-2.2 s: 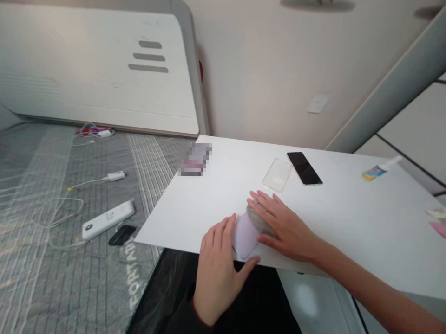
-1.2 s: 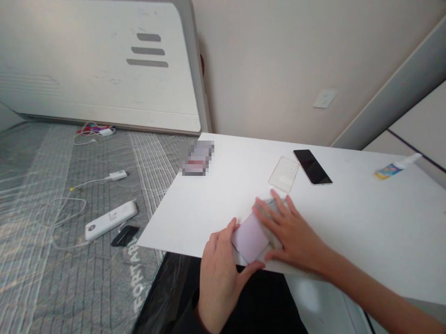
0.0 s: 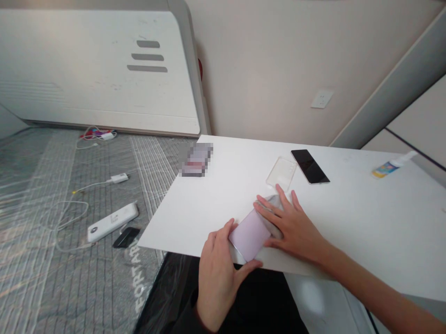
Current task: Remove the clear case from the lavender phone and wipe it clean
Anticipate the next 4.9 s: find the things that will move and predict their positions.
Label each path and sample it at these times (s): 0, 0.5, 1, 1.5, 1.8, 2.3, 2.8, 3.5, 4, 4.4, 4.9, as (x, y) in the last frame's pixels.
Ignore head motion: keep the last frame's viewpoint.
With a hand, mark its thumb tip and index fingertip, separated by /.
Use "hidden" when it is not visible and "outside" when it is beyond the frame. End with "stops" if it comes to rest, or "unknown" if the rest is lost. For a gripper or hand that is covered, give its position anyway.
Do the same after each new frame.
lavender phone: (254, 231) (250, 235) (253, 229) (231, 200) stops
clear phone case: (281, 174) (281, 174) (281, 174) (262, 227) (262, 239) (256, 241) (254, 237) (259, 235) stops
gray cleaning cloth: (272, 214) (267, 234) (324, 213) (297, 236) (311, 225) (291, 158) (271, 219) (262, 227) (266, 218) (252, 237) (266, 222)
left hand: (256, 260)/(233, 224) (248, 262)/(226, 221) (245, 250)/(236, 219) (262, 257)/(249, 219) (259, 266)/(262, 232) (241, 268)/(246, 234) (250, 257)/(234, 229) (254, 257)/(236, 229) stops
right hand: (255, 271)/(245, 220) (258, 288)/(243, 229) (321, 212)/(304, 204) (294, 238)/(275, 236) (307, 224)/(293, 213) (292, 163)/(275, 147) (277, 219)/(260, 211) (265, 244)/(253, 232) (267, 230)/(255, 226) (256, 269)/(242, 241) (255, 267)/(248, 233)

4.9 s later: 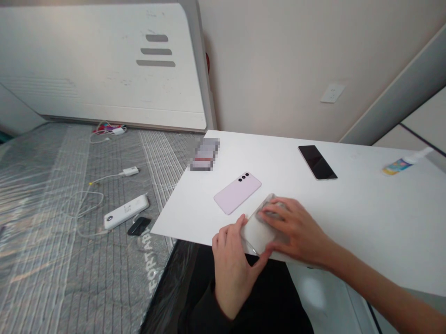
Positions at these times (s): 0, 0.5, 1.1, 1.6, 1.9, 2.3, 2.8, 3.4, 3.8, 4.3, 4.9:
gray cleaning cloth: (270, 212) (257, 234) (270, 215) (256, 235) (273, 200) (269, 204) (262, 207) (291, 199) (273, 196) (251, 222) (280, 207)
right hand: (260, 254)/(253, 223) (279, 272)/(265, 243) (273, 258)/(257, 220) (274, 273)/(256, 225) (271, 251)/(258, 217) (285, 215)/(267, 206) (271, 220)/(253, 209) (284, 201)/(282, 199) (273, 216)/(262, 215) (257, 229)/(246, 227) (288, 203)/(280, 214)

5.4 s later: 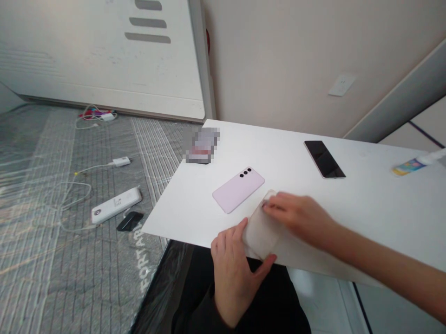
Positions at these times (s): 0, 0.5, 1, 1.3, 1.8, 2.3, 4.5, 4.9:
clear phone case: (266, 225) (269, 227) (286, 233) (279, 231) (281, 231) (280, 229) (280, 229) (276, 228)
gray cleaning cloth: (270, 203) (333, 187) (324, 204) (272, 256) (274, 248) (274, 235) (371, 216) (325, 212)
left hand: (265, 247)/(246, 222) (264, 262)/(265, 244) (274, 266)/(249, 220) (273, 257)/(254, 223) (276, 257)/(253, 223) (279, 259)/(254, 223) (282, 263)/(261, 231) (283, 260)/(267, 238)
right hand: (272, 217)/(266, 220) (331, 191)/(319, 185) (314, 204)/(303, 199) (286, 239)/(270, 237) (296, 238)/(282, 232) (289, 227)/(276, 221) (342, 286)/(320, 298) (322, 215)/(308, 207)

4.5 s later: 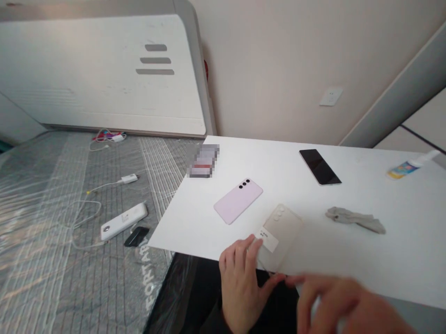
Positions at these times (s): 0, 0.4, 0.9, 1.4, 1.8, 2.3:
gray cleaning cloth: (355, 219) (319, 218) (280, 218) (274, 236) (277, 220) (268, 238)
left hand: (282, 272)/(261, 241) (283, 269)/(267, 247) (278, 268)/(263, 245) (276, 268)/(257, 247) stops
right hand: (337, 291)/(316, 303) (318, 221)/(304, 214) (283, 221)/(273, 213) (277, 236)/(269, 234) (281, 228)/(270, 230) (280, 230)/(267, 227)

